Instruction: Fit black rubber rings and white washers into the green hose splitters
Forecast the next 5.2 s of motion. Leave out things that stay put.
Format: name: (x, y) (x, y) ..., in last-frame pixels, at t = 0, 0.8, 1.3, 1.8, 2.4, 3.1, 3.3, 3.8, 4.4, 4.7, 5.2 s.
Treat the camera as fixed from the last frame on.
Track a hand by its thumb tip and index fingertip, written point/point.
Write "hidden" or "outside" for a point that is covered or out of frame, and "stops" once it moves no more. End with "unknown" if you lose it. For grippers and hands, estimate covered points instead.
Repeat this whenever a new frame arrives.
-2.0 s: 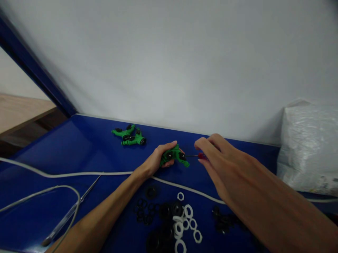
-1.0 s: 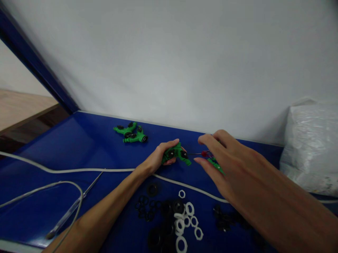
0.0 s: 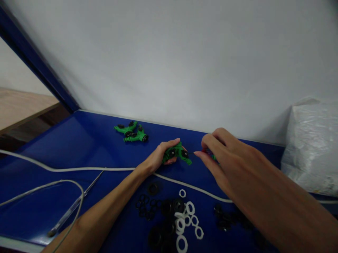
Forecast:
red-handled screwdriver: (204, 151) (202, 154) (204, 153) (204, 154) (203, 153) (203, 156) (207, 159) (212, 159) stops
left hand: (178, 138)/(181, 156) (178, 138)/(174, 156) (178, 139)/(183, 154) (178, 139)/(182, 155) (178, 139)/(184, 153) (177, 138)/(182, 154) (179, 138)/(183, 151) (185, 141)/(184, 152) stops
right hand: (213, 163)/(194, 152) (227, 173)/(193, 155) (218, 167)/(194, 153) (214, 167)/(193, 151) (210, 163)/(192, 150) (207, 161)/(194, 153) (211, 161)/(202, 158) (217, 163)/(207, 161) (213, 160)/(210, 163) (211, 161)/(210, 164) (208, 161)/(213, 166)

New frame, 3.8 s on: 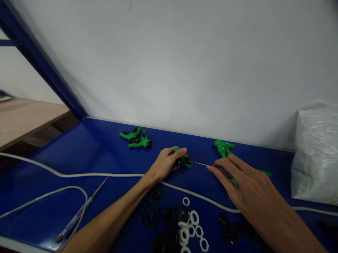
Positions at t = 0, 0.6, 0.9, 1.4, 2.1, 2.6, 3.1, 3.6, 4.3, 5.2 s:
green Y-shaped hose splitter: (181, 157) (180, 157) (180, 157) (179, 156) (180, 156) (180, 156) (180, 156) (181, 156) (178, 151) (191, 165)
red-handled screwdriver: (214, 167) (215, 168) (215, 169) (215, 168) (216, 166) (215, 168) (216, 168) (214, 170) (199, 184) (207, 195)
left hand: (187, 148)/(187, 159) (186, 147)/(186, 157) (186, 148)/(185, 158) (185, 147)/(185, 157) (186, 147)/(186, 157) (185, 148)/(185, 157) (186, 148)/(185, 157) (187, 148)/(186, 157) (176, 138)/(184, 152) (181, 148)/(180, 158)
right hand: (220, 171)/(211, 168) (216, 168)/(213, 171) (214, 169)/(214, 172) (211, 168)/(217, 174) (212, 168)/(212, 161) (213, 167)/(214, 170) (211, 170)/(213, 171) (209, 170)/(213, 176) (203, 186)/(205, 192) (192, 172)/(193, 156)

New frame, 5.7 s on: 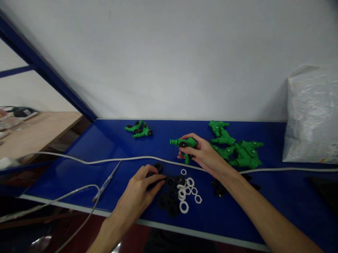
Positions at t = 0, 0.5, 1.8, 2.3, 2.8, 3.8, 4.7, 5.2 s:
small black rubber O-ring: (164, 179) (159, 168) hidden hidden (186, 139) (185, 139) (185, 141) (185, 141)
left hand: (162, 181)/(167, 178) (160, 167)/(160, 169) (182, 141)/(187, 142) (182, 140)/(184, 141) (183, 137)/(194, 136) (183, 136)/(191, 138) stops

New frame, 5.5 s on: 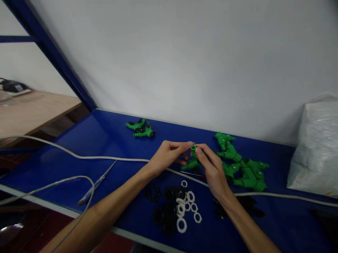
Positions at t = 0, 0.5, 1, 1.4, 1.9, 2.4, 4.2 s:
green Y-shaped hose splitter: (193, 160) (205, 158) (205, 159) (203, 160) (201, 160) (202, 153) (195, 155)
small black rubber O-ring: (193, 150) (206, 144) (205, 144) (202, 145) (200, 144) (213, 140) hidden
small black rubber O-ring: hidden hidden hidden hidden (171, 188) (178, 162) (191, 147)
large black ring: hidden hidden (168, 187) (171, 184) (176, 181) stops
left hand: (193, 144)/(196, 147) (172, 199)/(174, 188) (170, 196)/(165, 188) (173, 185)/(171, 180) (170, 190)/(169, 185) (180, 163)/(175, 163) (194, 148)/(191, 151)
right hand: (197, 149)/(190, 149) (211, 143)/(203, 150) (209, 144)/(202, 150) (206, 145)/(199, 150) (204, 146)/(198, 149) (208, 142)/(207, 143) unknown

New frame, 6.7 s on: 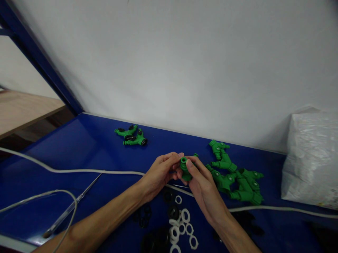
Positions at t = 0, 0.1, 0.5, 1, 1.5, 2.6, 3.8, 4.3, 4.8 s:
green Y-shaped hose splitter: (185, 170) (186, 168) (184, 160) (185, 157) (167, 145) (168, 147) (172, 151) (179, 160) (181, 159)
small black rubber O-ring: (183, 162) (186, 157) (176, 147) hidden hidden hidden hidden hidden hidden
white washer: hidden hidden hidden hidden hidden hidden (172, 210) (184, 165) (186, 164)
left hand: (184, 153)/(177, 169) (184, 153)/(184, 165) (181, 151)/(184, 153) (188, 169)/(183, 155) (174, 145)/(172, 150) (173, 144)/(171, 149) (173, 145)/(175, 151) (183, 153)/(183, 163) (184, 156)/(185, 163)
right hand: (188, 161)/(182, 164) (191, 156)/(181, 163) (193, 158)/(186, 150) (186, 167)/(195, 141) (172, 197)/(173, 175) (171, 224)/(165, 218) (168, 213)/(168, 214) (187, 163)/(188, 164) (186, 163)/(189, 158)

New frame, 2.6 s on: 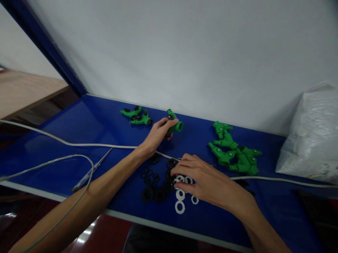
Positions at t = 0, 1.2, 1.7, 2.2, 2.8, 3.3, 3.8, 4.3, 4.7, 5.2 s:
green Y-shaped hose splitter: (173, 123) (177, 128) (184, 135) (186, 133) (190, 132) (198, 125) (192, 130) (191, 132) (191, 133) (193, 129)
white washer: hidden (178, 172) (189, 138) (191, 137) (193, 136) (198, 129) (193, 134) (192, 136) (193, 137) (192, 134)
left hand: (179, 120)/(176, 126) (179, 121)/(180, 128) (189, 127)/(188, 138) (190, 130)/(190, 138) (190, 134)/(190, 132) (198, 129)/(200, 125) (194, 134)/(192, 122) (191, 138)/(194, 124) (189, 140)/(195, 123) (193, 134)/(195, 120)
right hand: (176, 185)/(171, 181) (174, 175)/(175, 175) (193, 136)/(193, 138) (191, 135)/(194, 133) (195, 135)/(195, 126) (201, 131)/(201, 122) (198, 132)/(195, 125) (194, 135)/(191, 125) (192, 136)/(192, 125) (194, 135)/(194, 123)

